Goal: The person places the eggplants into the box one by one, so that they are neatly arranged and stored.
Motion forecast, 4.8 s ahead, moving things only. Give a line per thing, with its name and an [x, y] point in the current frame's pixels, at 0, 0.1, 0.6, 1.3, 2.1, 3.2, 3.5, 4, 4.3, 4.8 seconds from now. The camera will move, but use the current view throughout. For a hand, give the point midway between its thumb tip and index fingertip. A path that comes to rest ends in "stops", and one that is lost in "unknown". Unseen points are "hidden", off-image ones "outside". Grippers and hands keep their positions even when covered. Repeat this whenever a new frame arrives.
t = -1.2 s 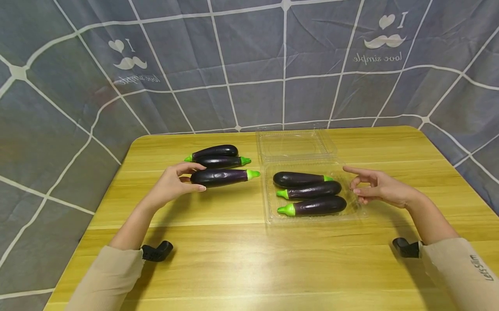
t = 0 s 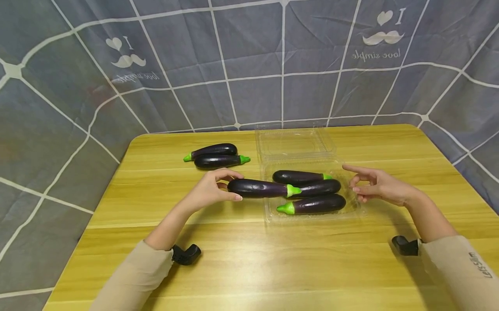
dark purple eggplant with green stem: [263, 188] [266, 189] [282, 193] [299, 202] [307, 203] stops
left hand: [240, 189] [243, 190] [258, 192] [282, 200] [287, 205] [284, 202] [280, 195] [241, 172] [214, 161] [204, 158]

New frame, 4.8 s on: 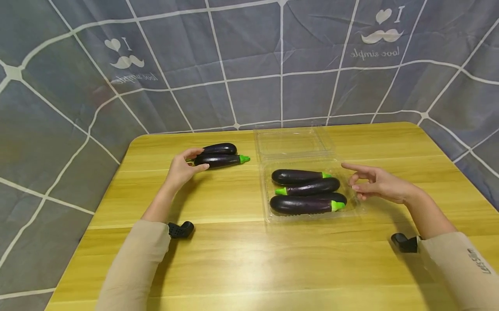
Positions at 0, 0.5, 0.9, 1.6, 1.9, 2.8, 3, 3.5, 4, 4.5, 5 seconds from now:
left hand: [203, 158] [202, 159] [202, 161] [203, 165] [204, 167] [204, 167] [204, 167] [206, 168] [206, 169] [203, 168] [208, 168]

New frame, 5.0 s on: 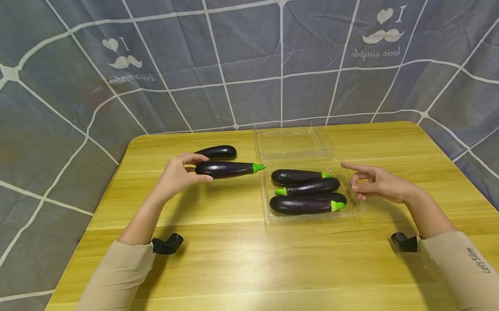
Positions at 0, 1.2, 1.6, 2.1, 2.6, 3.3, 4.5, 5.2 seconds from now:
dark purple eggplant with green stem: [228, 169] [297, 183] [304, 188] stops
left hand: [208, 170] [275, 179] [284, 186] [285, 187] [284, 187] [281, 183] [230, 167] [199, 157]

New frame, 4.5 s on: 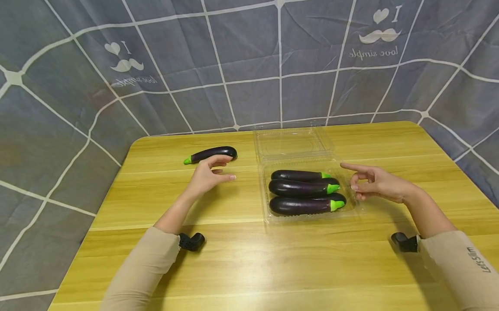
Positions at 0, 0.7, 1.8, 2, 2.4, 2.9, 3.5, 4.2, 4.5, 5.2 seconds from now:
curved dark purple eggplant with green stem: [213, 153] [213, 153] [213, 153] [213, 153] [213, 154] [212, 154] [224, 155] [251, 162] [263, 167] [280, 170]
left hand: [230, 167] [200, 157] [193, 156] [193, 156] [194, 158] [193, 161] [204, 160] [230, 166] [241, 171] [260, 171]

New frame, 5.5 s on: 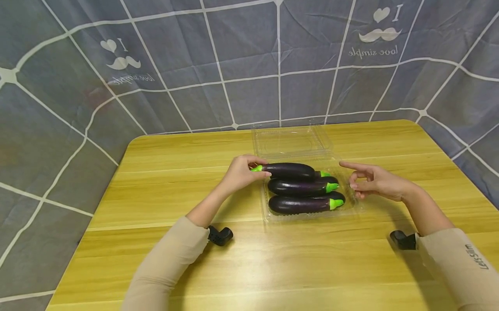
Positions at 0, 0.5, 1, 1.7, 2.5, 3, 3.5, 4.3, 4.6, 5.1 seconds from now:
curved dark purple eggplant with green stem: [286, 170] [299, 170] stops
clear plastic hinged box lid: [291, 140] [291, 140] [291, 140] [291, 140] [291, 140] [292, 139] [293, 126] [300, 121] [303, 123] [309, 130]
left hand: [267, 169] [279, 169] [283, 169] [282, 169] [259, 156] [257, 156] [259, 154] [257, 150] [260, 154] [251, 145]

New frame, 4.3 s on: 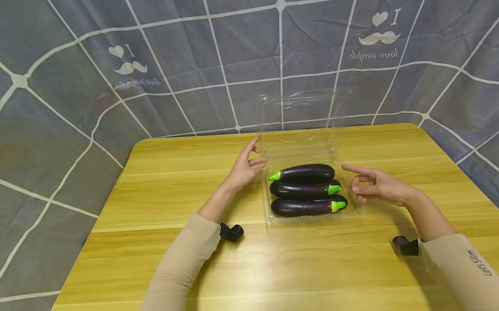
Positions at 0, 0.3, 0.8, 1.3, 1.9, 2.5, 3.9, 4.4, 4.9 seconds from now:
clear plastic hinged box lid: [302, 123] [305, 125] [310, 131] [310, 131] [311, 131] [311, 137] [309, 182] stops
left hand: [259, 152] [262, 155] [253, 147] [257, 148] [259, 147] [257, 153] [257, 173] stops

